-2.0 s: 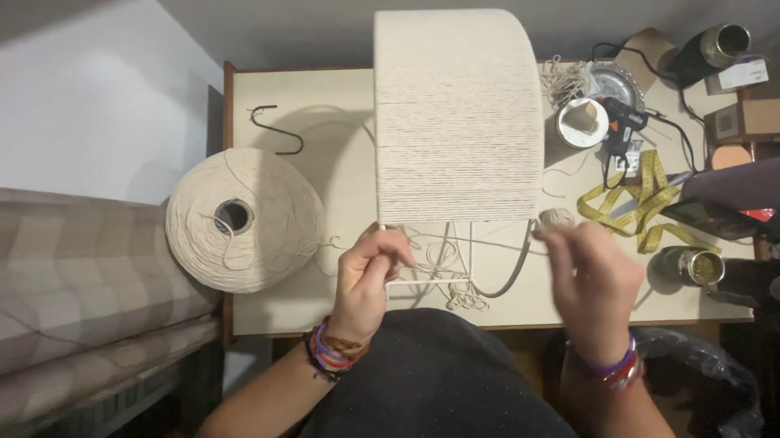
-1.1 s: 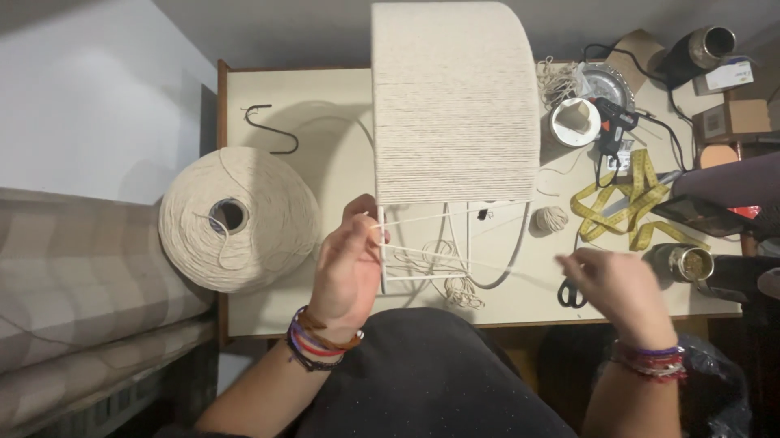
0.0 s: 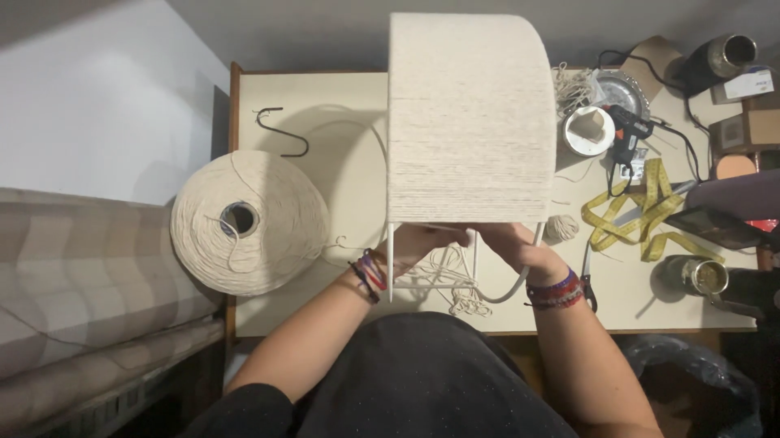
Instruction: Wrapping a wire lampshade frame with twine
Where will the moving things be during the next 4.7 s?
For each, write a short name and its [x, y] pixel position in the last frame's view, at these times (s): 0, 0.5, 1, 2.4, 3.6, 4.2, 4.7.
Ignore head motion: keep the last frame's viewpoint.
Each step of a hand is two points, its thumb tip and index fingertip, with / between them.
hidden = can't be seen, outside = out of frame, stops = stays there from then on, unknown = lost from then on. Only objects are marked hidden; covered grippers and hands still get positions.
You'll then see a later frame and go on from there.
loose length of cream twine: [448, 265] [375, 201] [451, 267] [476, 273] [469, 237] [446, 250] [455, 244]
left hand: [425, 215]/[429, 212] [247, 164]/[265, 170] [398, 235]/[368, 218] [439, 254]/[442, 263] [428, 244]/[429, 257] [420, 240]/[420, 251] [425, 242]/[425, 251]
right hand: [522, 248]/[476, 225] [499, 240]/[485, 248] [564, 219]/[542, 237] [574, 276]/[580, 295] [550, 230]/[542, 230] [462, 267]/[465, 266] [523, 265]/[517, 267]

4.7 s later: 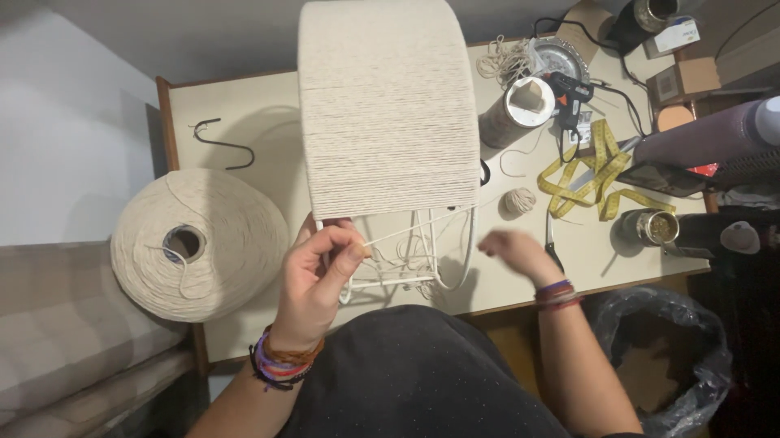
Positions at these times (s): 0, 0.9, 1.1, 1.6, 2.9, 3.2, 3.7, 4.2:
twine-wrapped wire lampshade frame: [390, 144] [394, 145] [395, 147] [395, 156] [411, 158] [407, 156] [395, 160] [390, 163]
loose length of cream twine: [408, 237] [431, 226] [413, 238] [407, 253] [394, 270] [387, 264] [410, 256] [396, 269]
left hand: [360, 246]/[365, 254] [367, 251]/[371, 257] [366, 255]/[372, 261] [369, 269]/[367, 266] [338, 223]/[353, 224] [319, 217]/[347, 209] [343, 254]/[315, 261] [353, 277]/[353, 275]
right hand: [484, 245]/[480, 248] [541, 189]/[534, 196] [482, 256]/[487, 245] [482, 232]/[475, 270] [488, 249]/[443, 214] [475, 231]/[460, 232] [524, 200]/[519, 219] [418, 285]/[419, 274]

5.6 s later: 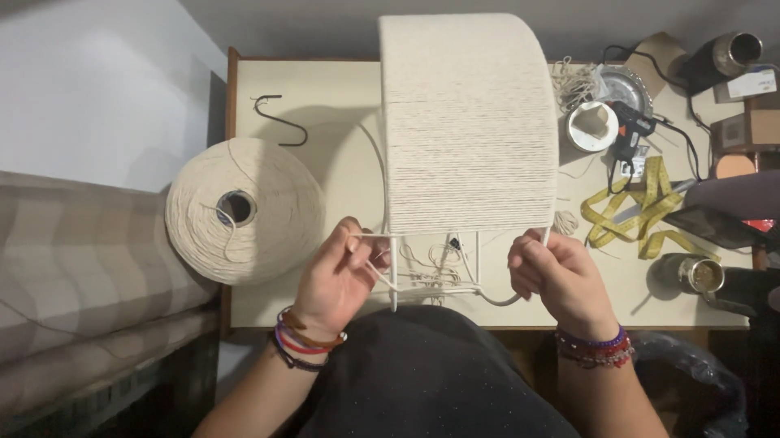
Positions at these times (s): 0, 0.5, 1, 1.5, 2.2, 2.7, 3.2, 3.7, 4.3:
loose length of cream twine: [420, 262] [428, 267] [446, 271] [431, 255] [420, 267] [415, 277] [429, 263] [429, 263] [422, 264]
left hand: [340, 227]/[348, 251] [383, 224]/[388, 237] [476, 236]/[484, 232] [385, 268]/[393, 269] [403, 309]/[425, 311] [400, 308]/[409, 346] [412, 276]/[408, 270] [413, 274]/[422, 289] [424, 310]/[423, 281]
right hand: [525, 243]/[511, 263] [536, 245]/[509, 272] [549, 248]/[487, 206] [482, 254]/[455, 229] [471, 266]/[455, 256] [461, 272]/[442, 250] [464, 262]/[462, 242] [473, 250]/[485, 233] [479, 257]/[488, 254]

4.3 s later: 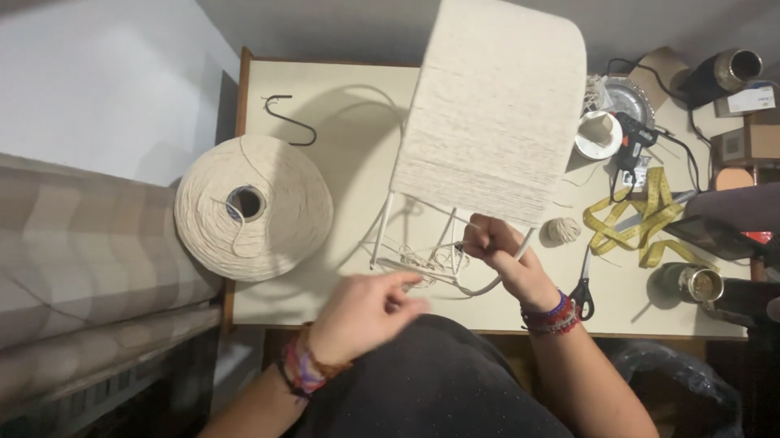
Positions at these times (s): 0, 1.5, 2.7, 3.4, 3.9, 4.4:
twine-wrapped wire lampshade frame: [485, 148] [470, 140] [478, 138] stops
loose length of cream twine: [429, 258] [455, 245] [472, 239] stops
black binder clip: [459, 247] hidden [545, 217] [547, 213] hidden hidden
left hand: [429, 303]/[429, 275] [382, 195]/[391, 208] stops
right hand: [485, 252]/[494, 249] [451, 252]/[450, 242] [561, 217]/[561, 217] [550, 216]/[564, 189] [506, 250]/[506, 238] [554, 262]/[563, 266]

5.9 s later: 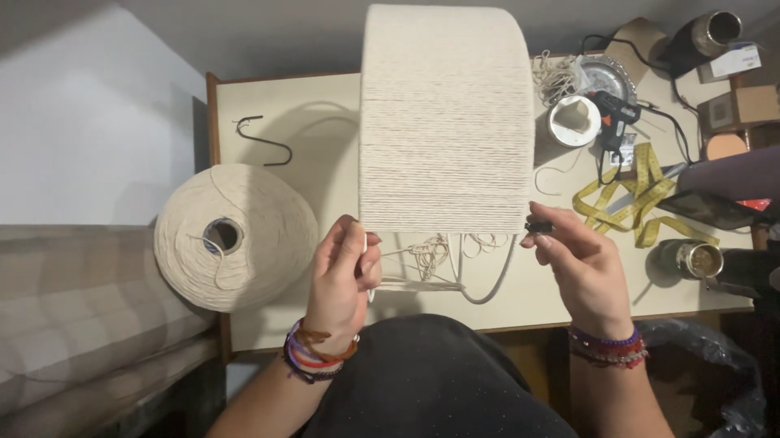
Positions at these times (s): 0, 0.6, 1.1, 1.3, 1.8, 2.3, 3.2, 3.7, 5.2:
twine-wrapped wire lampshade frame: [446, 153] [451, 153] [440, 154] [440, 155] [441, 157] [439, 154] [448, 128] stops
loose length of cream twine: [428, 254] [429, 254] [431, 256] [432, 257] [431, 259] [432, 257] [433, 256] [433, 256] [380, 302]
small ball of twine: [559, 219] [559, 219] [559, 219] [559, 219] [559, 219] [559, 219] [559, 219] [559, 219] [375, 314]
black binder clip: [539, 226] [546, 228] [529, 234] [528, 236] [522, 241] [524, 236] [526, 152] stops
left hand: [357, 224]/[364, 247] [361, 224]/[364, 250] [355, 226]/[372, 244] [355, 228]/[372, 246] [357, 230]/[374, 248] [357, 226]/[372, 241] [400, 312]/[394, 314] [462, 321]/[463, 316] [405, 326]/[387, 293]
right hand: [538, 242]/[536, 205] [552, 246]/[553, 216] [535, 251]/[533, 223] [533, 251]/[527, 225] [533, 249]/[522, 230] [536, 246]/[525, 222] [527, 259]/[511, 253] [529, 247]/[571, 218] [379, 309]/[373, 305]

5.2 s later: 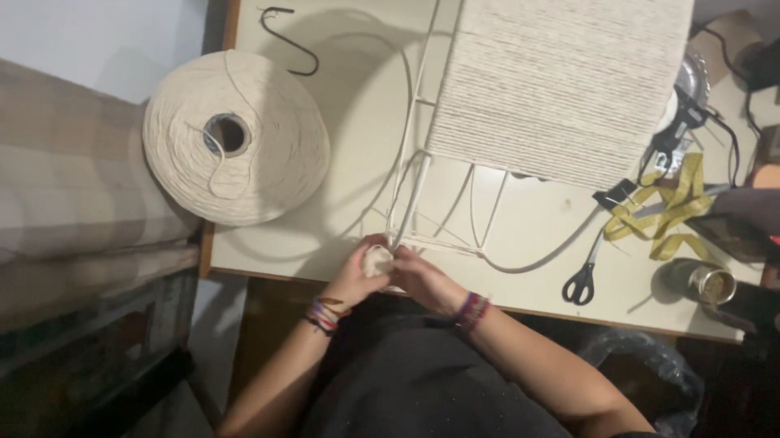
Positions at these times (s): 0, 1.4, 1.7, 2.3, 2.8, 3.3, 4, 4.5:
loose length of cream twine: [388, 249] [555, 174] [530, 242] [406, 348] [477, 269] [515, 268] [518, 280] [467, 278]
small ball of twine: [378, 260] [547, 202] [552, 268] [444, 342] [529, 285] [558, 286] [549, 283] [493, 275]
left hand: [402, 280]/[390, 243] [523, 177]/[550, 159] [367, 156]/[376, 160] [416, 344]/[455, 263] [423, 300]/[427, 285] [418, 251]/[393, 218] [363, 282]/[338, 255] [510, 207]/[518, 215]
right hand: [386, 256]/[380, 251] [542, 191]/[542, 176] [523, 262]/[545, 249] [419, 364]/[420, 323] [499, 284]/[511, 261] [539, 273]/[549, 266] [528, 276]/[544, 266] [466, 276]/[477, 228]

